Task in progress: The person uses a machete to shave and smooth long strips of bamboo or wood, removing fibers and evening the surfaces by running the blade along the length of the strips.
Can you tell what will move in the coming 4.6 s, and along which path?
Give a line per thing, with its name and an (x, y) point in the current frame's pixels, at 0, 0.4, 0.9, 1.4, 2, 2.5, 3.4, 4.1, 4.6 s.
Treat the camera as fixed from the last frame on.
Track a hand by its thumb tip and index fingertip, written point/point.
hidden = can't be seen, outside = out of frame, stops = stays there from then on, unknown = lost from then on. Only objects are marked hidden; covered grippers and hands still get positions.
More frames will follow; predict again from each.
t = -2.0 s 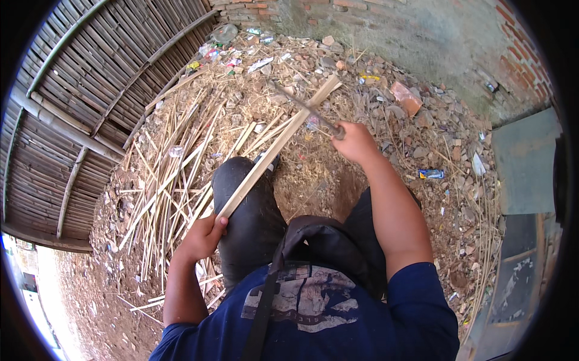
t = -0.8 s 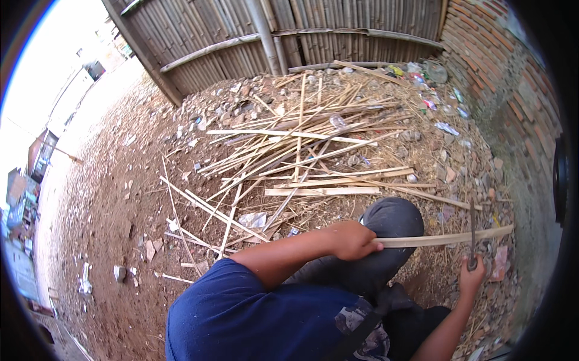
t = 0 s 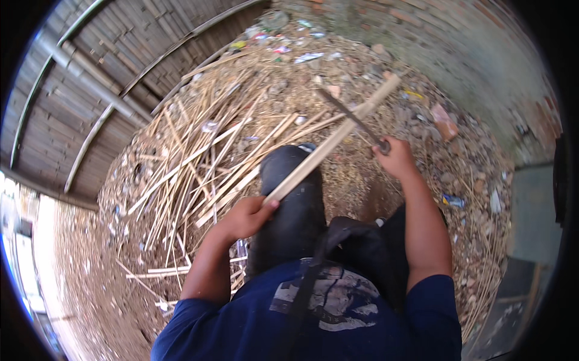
machete: (352, 116) (341, 131) (342, 130) (336, 125) (322, 146) (362, 132) (363, 134) (365, 137) (363, 140)
long pale bamboo strip: (332, 141) (327, 144) (334, 150) (330, 151) (332, 155) (336, 158) stops
left hand: (277, 203)/(265, 217) (267, 211)/(250, 204) (273, 215)/(256, 218) (273, 215)/(255, 218) (275, 217)/(258, 216) (278, 220)/(260, 216) (278, 216)/(261, 212) stops
right hand: (375, 149)/(380, 145) (380, 158)/(384, 153) (369, 167)/(369, 160) (367, 167)/(370, 157) (373, 164)/(374, 157) (375, 165)/(375, 155) (381, 160)/(385, 150) (382, 161)/(386, 154) (379, 162)/(381, 157)

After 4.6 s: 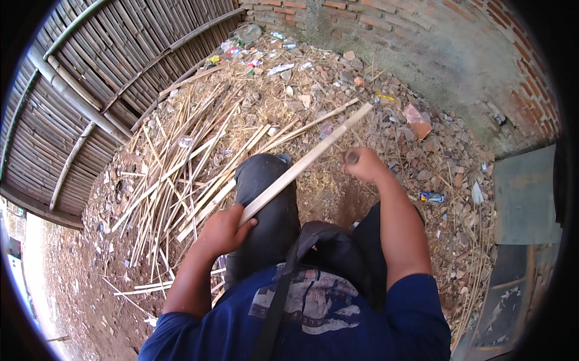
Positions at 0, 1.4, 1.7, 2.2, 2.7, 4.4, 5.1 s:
machete: (329, 144) (296, 157) (349, 127) (353, 120) (345, 116) (288, 168) (325, 126)
right hand: (347, 164)/(349, 159) (341, 169)/(344, 163) (353, 155)/(357, 152) (357, 150)/(360, 144) (350, 153)/(354, 143) (330, 190)/(330, 176) (345, 170)/(349, 164)

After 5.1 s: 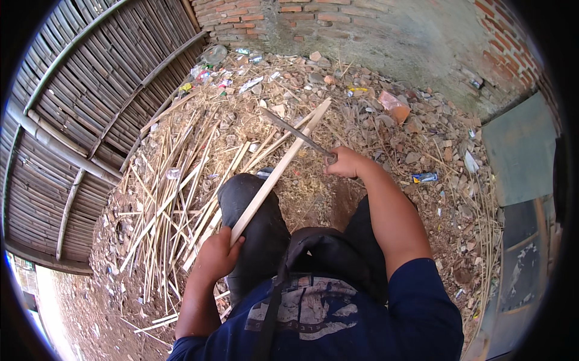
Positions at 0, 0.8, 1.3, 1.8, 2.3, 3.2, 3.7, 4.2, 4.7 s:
machete: (297, 134) (304, 146) (286, 158) (276, 169) (282, 162) (274, 170) (268, 173) (263, 175) (268, 162)
left hand: (241, 239)/(228, 242) (245, 241)/(231, 240) (245, 240)/(231, 240) (245, 238)/(231, 237) (247, 238)/(231, 237) (259, 241)/(232, 236) stops
right hand: (326, 172)/(329, 165) (332, 175)/(329, 164) (326, 177)/(324, 174) (323, 183)/(322, 181) (323, 181)/(321, 178) (317, 181)/(314, 179) (316, 184)/(312, 180) (316, 178)/(313, 174) (316, 175)/(313, 163)

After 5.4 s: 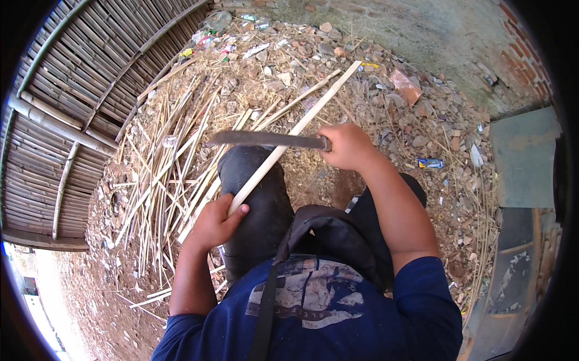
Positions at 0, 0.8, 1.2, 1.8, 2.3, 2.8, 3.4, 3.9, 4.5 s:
machete: (270, 139) (307, 98) (299, 107) (288, 116) (292, 105) (302, 104) (281, 125) (279, 137) (308, 109)
right hand: (319, 150)/(325, 142) (329, 135)/(337, 125) (324, 146)/(329, 140) (322, 147)/(330, 142) (328, 139)/(334, 135) (329, 139)/(334, 131) (324, 150)/(328, 142) (326, 153)/(327, 143) (335, 141)/(337, 136)

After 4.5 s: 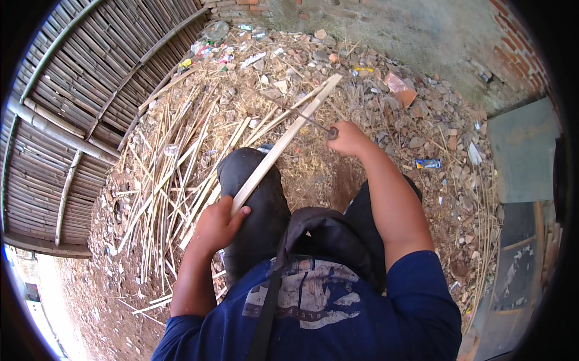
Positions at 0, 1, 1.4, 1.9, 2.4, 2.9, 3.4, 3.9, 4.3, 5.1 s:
machete: (300, 115) (313, 94) (312, 104) (316, 99) (319, 95) (320, 90) (317, 93) (322, 94) (336, 89) (349, 93)
right hand: (327, 144)/(330, 140) (335, 135)/(338, 129) (331, 139)/(333, 133) (333, 140)/(334, 130) (336, 137)/(340, 128) (344, 136)/(347, 132) (345, 134)/(349, 126) (339, 134)/(343, 127) (349, 127)/(352, 121) (355, 122)/(357, 117)

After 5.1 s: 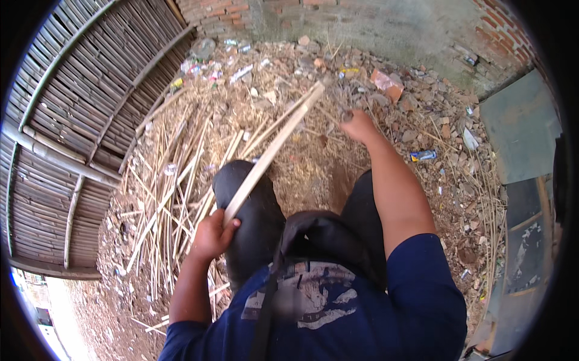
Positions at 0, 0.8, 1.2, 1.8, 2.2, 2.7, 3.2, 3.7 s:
machete: (333, 95) (317, 108) (281, 117) (338, 103) (283, 115) (284, 121) (283, 135) (294, 109)
long pale bamboo strip: (271, 153) (277, 151) (278, 148) (275, 158) (273, 149) (273, 153) (264, 168) (252, 178)
left hand: (238, 222)/(223, 225) (238, 223)/(222, 225) (236, 225)/(221, 227) (237, 224)/(220, 225) (232, 226)/(216, 227) (230, 228)/(213, 230) (220, 242)/(203, 245) (213, 252)/(199, 255)
right hand: (341, 123)/(344, 117) (338, 133)/(337, 122) (331, 134)/(331, 126) (346, 125)/(350, 116) (326, 130)/(327, 118) (330, 137)/(331, 131) (333, 143)/(328, 136) (333, 132)/(333, 125)

